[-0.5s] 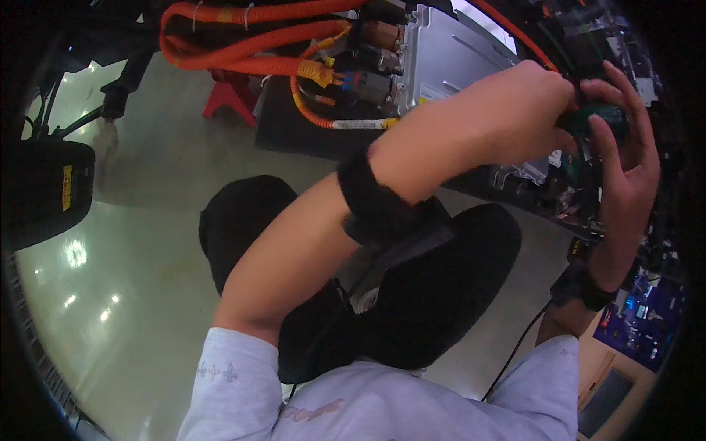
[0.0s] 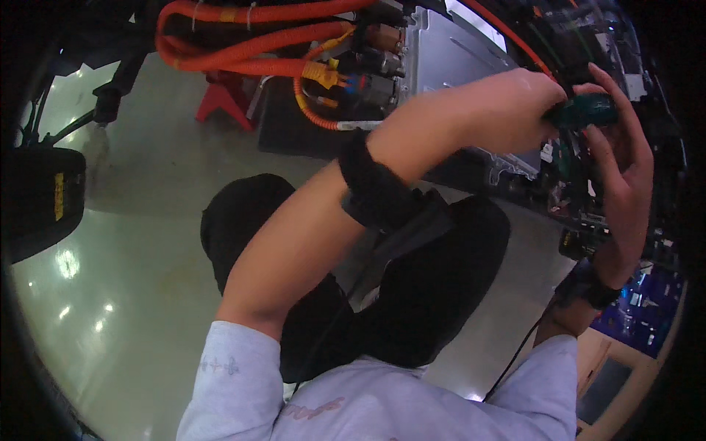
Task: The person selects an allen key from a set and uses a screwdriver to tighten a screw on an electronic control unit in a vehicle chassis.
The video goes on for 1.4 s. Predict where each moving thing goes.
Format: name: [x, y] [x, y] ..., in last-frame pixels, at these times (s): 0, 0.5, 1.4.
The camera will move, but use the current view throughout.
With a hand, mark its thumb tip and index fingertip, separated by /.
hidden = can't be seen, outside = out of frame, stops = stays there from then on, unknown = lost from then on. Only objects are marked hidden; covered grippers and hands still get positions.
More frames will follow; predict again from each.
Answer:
green-handled screwdriver: [582, 110] [580, 117] [587, 135]
left hand: [552, 134]/[554, 108] [556, 147]/[557, 116] [550, 150]/[556, 122]
right hand: [589, 117]/[590, 76] [588, 126]/[586, 80] [582, 134]/[581, 101]

